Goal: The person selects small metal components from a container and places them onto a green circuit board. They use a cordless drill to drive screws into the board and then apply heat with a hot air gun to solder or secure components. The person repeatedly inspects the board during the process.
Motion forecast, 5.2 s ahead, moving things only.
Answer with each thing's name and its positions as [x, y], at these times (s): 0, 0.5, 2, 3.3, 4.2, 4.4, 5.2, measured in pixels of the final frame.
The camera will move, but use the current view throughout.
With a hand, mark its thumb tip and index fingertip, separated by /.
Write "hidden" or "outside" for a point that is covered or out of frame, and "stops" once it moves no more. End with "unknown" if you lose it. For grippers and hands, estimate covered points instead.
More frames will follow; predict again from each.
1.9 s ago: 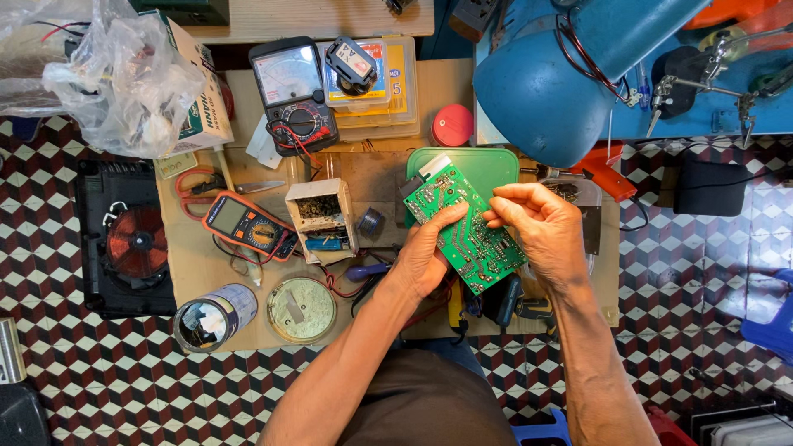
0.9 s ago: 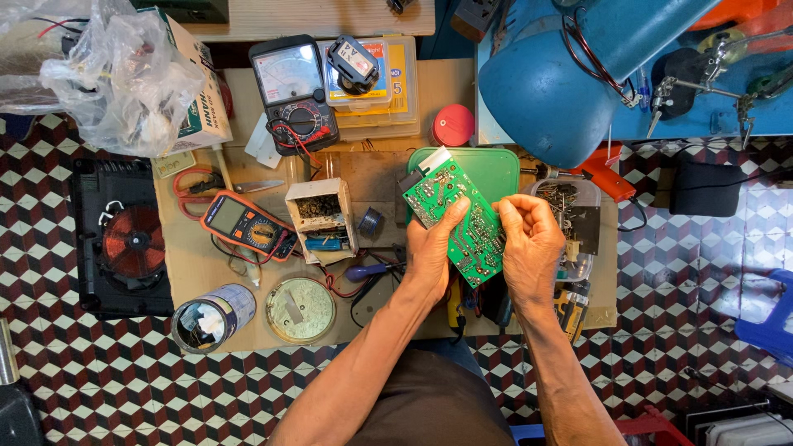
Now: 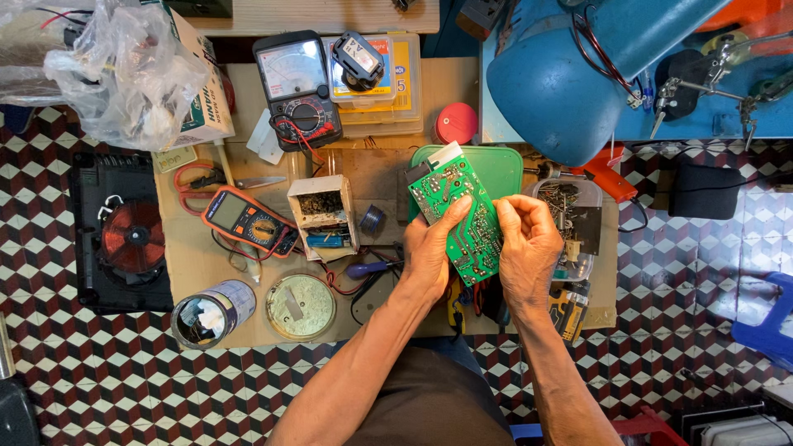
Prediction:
green circuit board: [460, 214] [457, 214] [454, 219] [461, 216] [467, 229] [457, 215] [480, 215]
yellow and black cordless drill: [565, 306] [565, 306] [565, 306] [565, 306] [565, 306] [565, 306] [630, 364]
left hand: [464, 205]/[460, 192] [459, 205]/[455, 193] [462, 209]/[451, 197] [470, 216]/[460, 201] [470, 221]/[461, 203] [460, 209]/[452, 191] [491, 205]/[479, 190]
right hand: [503, 205]/[502, 204] [500, 202]/[499, 196] [482, 199]/[486, 197] [493, 209]/[495, 202] [543, 251]/[549, 237] [586, 325]/[569, 324] [579, 350]/[590, 354]

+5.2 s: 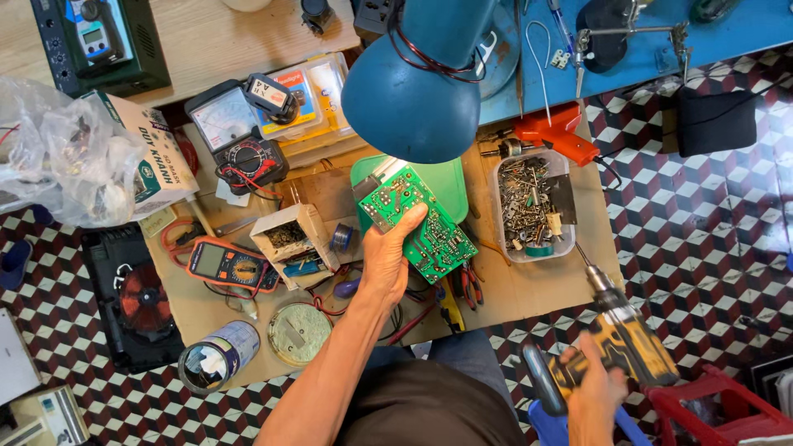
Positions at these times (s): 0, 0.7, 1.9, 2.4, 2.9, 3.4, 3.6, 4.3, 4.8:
green circuit board: [416, 222] [401, 217] hidden [403, 221] stops
yellow and black cordless drill: [611, 349] [487, 366] [455, 349] [446, 348] [445, 346] [455, 341] [467, 336] [455, 336] [449, 337]
right hand: [585, 338]/[599, 341] [538, 335]/[546, 302] [528, 321]/[537, 290] [521, 319]/[528, 289] [520, 319]/[529, 287] [523, 315]/[527, 297] [529, 315]/[531, 305] [533, 314]/[536, 297] [530, 311]/[533, 297]

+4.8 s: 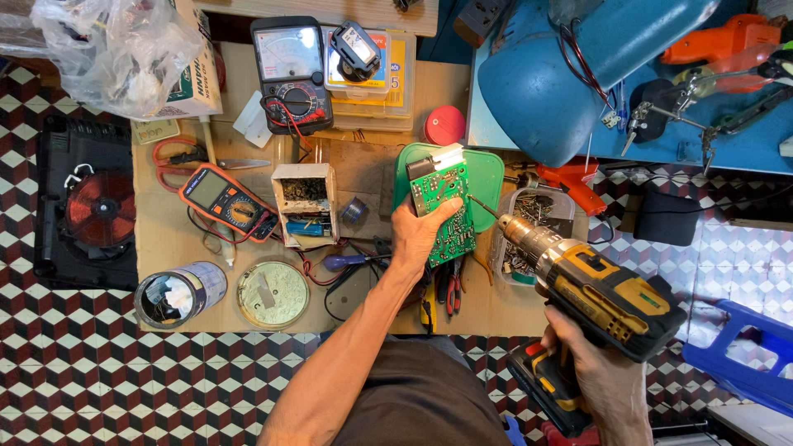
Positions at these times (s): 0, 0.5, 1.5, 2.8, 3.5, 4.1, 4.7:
yellow and black cordless drill: [592, 307] [589, 310] [587, 309] [588, 309] [605, 293] [597, 301] [599, 301]
right hand: [553, 314]/[553, 303] [548, 317]/[550, 304] [551, 314]/[556, 306] [548, 315]/[549, 308] [564, 305]/[566, 289] [558, 310]/[560, 298] [562, 308]/[564, 296]

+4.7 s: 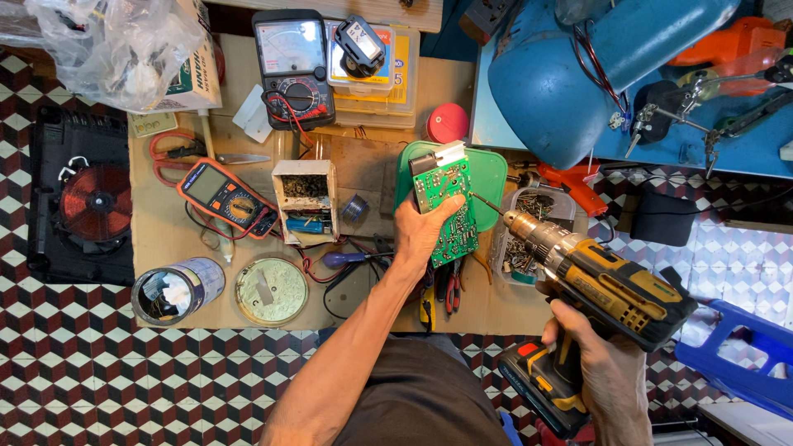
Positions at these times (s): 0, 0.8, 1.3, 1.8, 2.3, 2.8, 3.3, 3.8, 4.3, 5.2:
yellow and black cordless drill: [597, 300] [598, 300] [596, 292] [597, 287] [597, 285] [595, 283] [596, 281] [597, 279] [595, 277] [594, 273]
right hand: [560, 307]/[562, 295] [558, 306]/[559, 294] [550, 309]/[552, 299] [551, 305]/[555, 299] [549, 301]/[553, 298] [548, 300]/[549, 298] [550, 300]/[551, 298] [551, 297]/[552, 288] stops

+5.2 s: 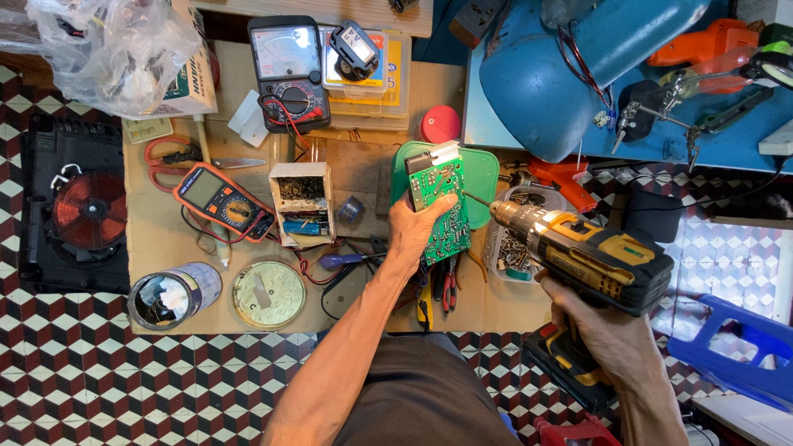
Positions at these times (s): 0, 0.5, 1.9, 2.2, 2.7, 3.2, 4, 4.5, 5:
green circuit board: [439, 203] [437, 204] [467, 255] [459, 248] [454, 233] [468, 227] [478, 196] [463, 195] [465, 197]
yellow and black cordless drill: [590, 266] [581, 269] [523, 292] [547, 300] stops
left hand: [453, 200]/[446, 183] [452, 201]/[443, 185] [469, 224]/[517, 213] [461, 208]/[515, 211] [453, 185]/[488, 196] [466, 179]/[483, 191] [456, 176]/[479, 183] [442, 183]/[480, 178] [451, 176]/[487, 181]
right hand: [549, 287]/[552, 283] [538, 289]/[540, 283] [511, 305]/[511, 305] [545, 313]/[547, 298] [491, 234]/[519, 176] [482, 226]/[497, 155] [480, 192]/[501, 159] [463, 185]/[486, 165] [473, 188]/[491, 169]

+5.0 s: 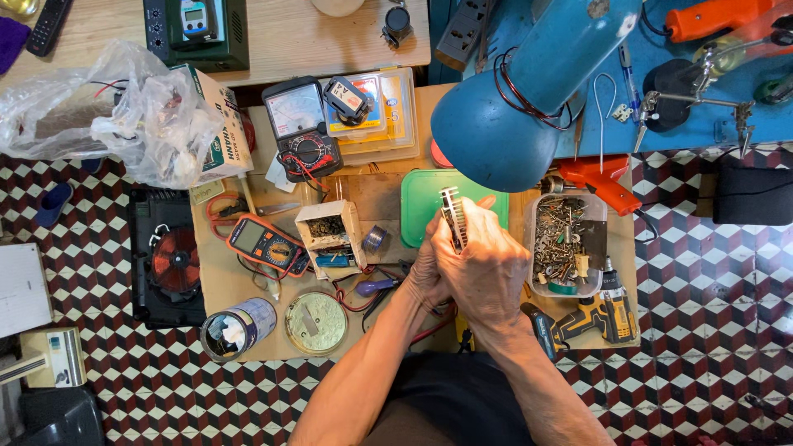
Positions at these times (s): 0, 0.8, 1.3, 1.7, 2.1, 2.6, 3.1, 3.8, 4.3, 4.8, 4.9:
green circuit board: [454, 225] [457, 228] [457, 229] [456, 233] [460, 234] [474, 255] [462, 248] stops
left hand: [444, 203]/[492, 200] [447, 207]/[495, 205] [445, 208]/[494, 207] [442, 210]/[492, 206] [443, 211]/[499, 211] [456, 216]/[481, 209] [459, 213]/[465, 208] [458, 210]/[466, 212] [458, 212]/[467, 214] stops
right hand: [448, 221]/[463, 200] [450, 223]/[464, 207] [451, 224]/[463, 209] [442, 237]/[467, 201] [444, 242]/[469, 201] [482, 229]/[485, 204] [491, 207]/[481, 194] [485, 208]/[474, 204] stops

